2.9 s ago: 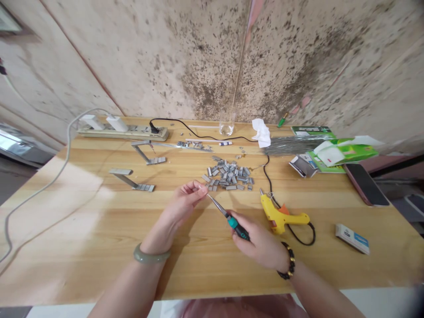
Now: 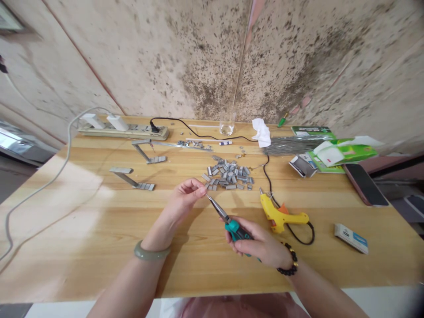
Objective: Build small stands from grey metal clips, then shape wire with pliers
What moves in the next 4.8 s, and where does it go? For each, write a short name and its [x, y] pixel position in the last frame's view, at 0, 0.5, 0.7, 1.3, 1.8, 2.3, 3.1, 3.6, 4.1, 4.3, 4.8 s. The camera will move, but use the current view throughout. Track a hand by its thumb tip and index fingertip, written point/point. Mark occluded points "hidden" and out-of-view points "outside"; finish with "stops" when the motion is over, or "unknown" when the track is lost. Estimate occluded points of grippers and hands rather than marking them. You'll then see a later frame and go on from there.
teal-handled needle-nose pliers: [232, 226] [233, 227] [233, 227] [232, 227] [235, 227] [235, 227] [232, 219] stops
left hand: [207, 189]/[203, 191] [203, 192]/[201, 190] [203, 192]/[201, 191] [205, 192]/[203, 191] [205, 194]/[205, 188] [206, 194]/[204, 188] [210, 190]/[208, 187] [211, 189]/[209, 186] [212, 189]/[211, 191] stops
right hand: [234, 247]/[221, 226] [236, 247]/[223, 229] [236, 247]/[223, 229] [234, 248]/[223, 230] [241, 244]/[225, 227] [244, 246]/[225, 228] [233, 234]/[222, 216] [234, 231]/[224, 210] stops

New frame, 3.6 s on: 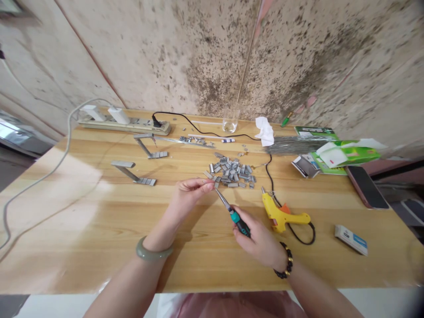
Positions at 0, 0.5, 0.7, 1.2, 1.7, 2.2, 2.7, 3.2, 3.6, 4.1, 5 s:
teal-handled needle-nose pliers: [235, 216] [234, 217] [234, 217] [234, 216] [239, 211] [235, 225] [238, 227] [234, 227] [232, 222] [234, 216] [239, 232]
short thin metal wire: [213, 185] [212, 185] [212, 184] [213, 184] [202, 174] [207, 183] [210, 189] [209, 190] [209, 189] [211, 186] [206, 189]
left hand: [214, 186]/[212, 182] [215, 187]/[213, 188] [214, 186]/[213, 188] [214, 186]/[216, 187] [202, 176]/[201, 174] [207, 183]/[204, 180] [210, 190]/[208, 187] [210, 189]/[208, 186] [212, 187]/[210, 185] [213, 185]/[210, 183] [203, 190]/[202, 184]
right hand: [236, 229]/[226, 207] [235, 230]/[227, 208] [235, 230]/[227, 208] [235, 229]/[228, 207] [236, 227]/[229, 208] [245, 242]/[225, 226] [250, 242]/[227, 228] [235, 246]/[221, 227] [234, 236]/[225, 211] [236, 228]/[229, 203] [252, 244]/[225, 234]

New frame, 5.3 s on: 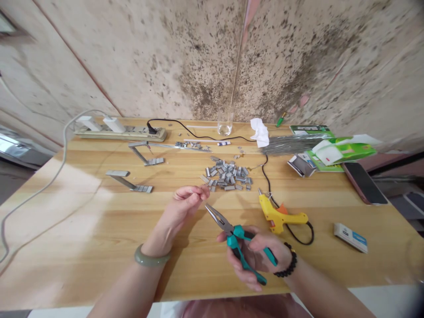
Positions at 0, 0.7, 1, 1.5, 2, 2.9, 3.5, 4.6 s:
teal-handled needle-nose pliers: [235, 236] [233, 233] [230, 227] stops
short thin metal wire: [201, 196] [203, 196] [207, 192] [208, 190] [208, 191] [210, 188] [211, 190] [208, 191]
left hand: [198, 198]/[197, 193] [201, 194]/[201, 192] [205, 191]/[203, 187] [205, 189]/[205, 187] [207, 188]/[203, 190] [208, 188]/[206, 187] [212, 191]/[206, 189] [208, 192]/[203, 189]
right hand: [249, 247]/[220, 239] [242, 248]/[220, 233] [231, 244]/[221, 230] [231, 237]/[222, 217] [231, 238]/[223, 213] [230, 236]/[223, 214] [230, 238]/[223, 214] [230, 245]/[220, 226]

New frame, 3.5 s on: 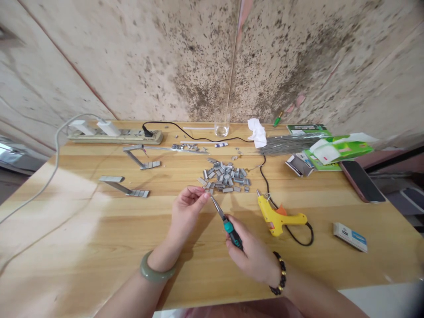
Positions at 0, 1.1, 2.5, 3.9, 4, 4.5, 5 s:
left hand: [210, 194]/[203, 192] [205, 196]/[200, 193] [203, 192]/[198, 192] [205, 195]/[202, 192] [205, 195]/[202, 192] [206, 196]/[202, 194] [200, 192]/[198, 192]
right hand: [229, 242]/[221, 217] [228, 249]/[218, 230] [229, 250]/[219, 227] [231, 249]/[220, 229] [232, 248]/[221, 229] [234, 247]/[221, 230] [241, 248]/[221, 233]

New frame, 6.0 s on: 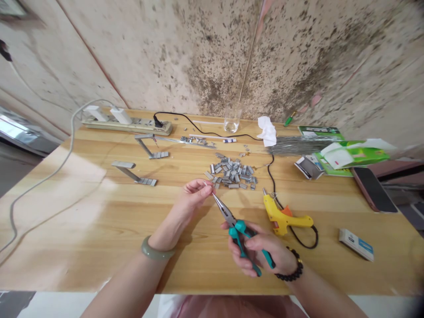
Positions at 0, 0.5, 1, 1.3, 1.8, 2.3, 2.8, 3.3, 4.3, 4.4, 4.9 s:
left hand: [212, 188]/[210, 186] [208, 186]/[209, 183] [208, 188]/[209, 184] [210, 187]/[210, 184] [211, 187]/[211, 182] [214, 189]/[214, 182] [209, 183]/[209, 178] [211, 187]/[211, 181] [214, 187]/[215, 181] [214, 187]/[215, 181] [208, 185]/[207, 182]
right hand: [246, 246]/[227, 229] [246, 249]/[226, 231] [243, 251]/[224, 231] [237, 250]/[223, 232] [235, 246]/[224, 229] [237, 244]/[225, 225] [237, 248]/[224, 228] [235, 247]/[224, 227] [230, 244]/[222, 225] [230, 243]/[222, 226] [245, 249]/[224, 232]

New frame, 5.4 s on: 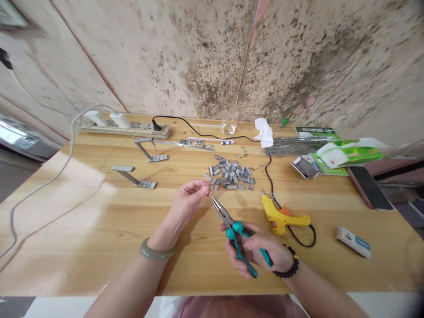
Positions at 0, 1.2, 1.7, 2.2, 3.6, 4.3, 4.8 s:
right hand: [245, 246]/[224, 230] [250, 238]/[227, 230] [247, 241]/[226, 230] [243, 245]/[223, 229] [246, 244]/[226, 229] [230, 240]/[221, 223] [234, 239]/[226, 215]

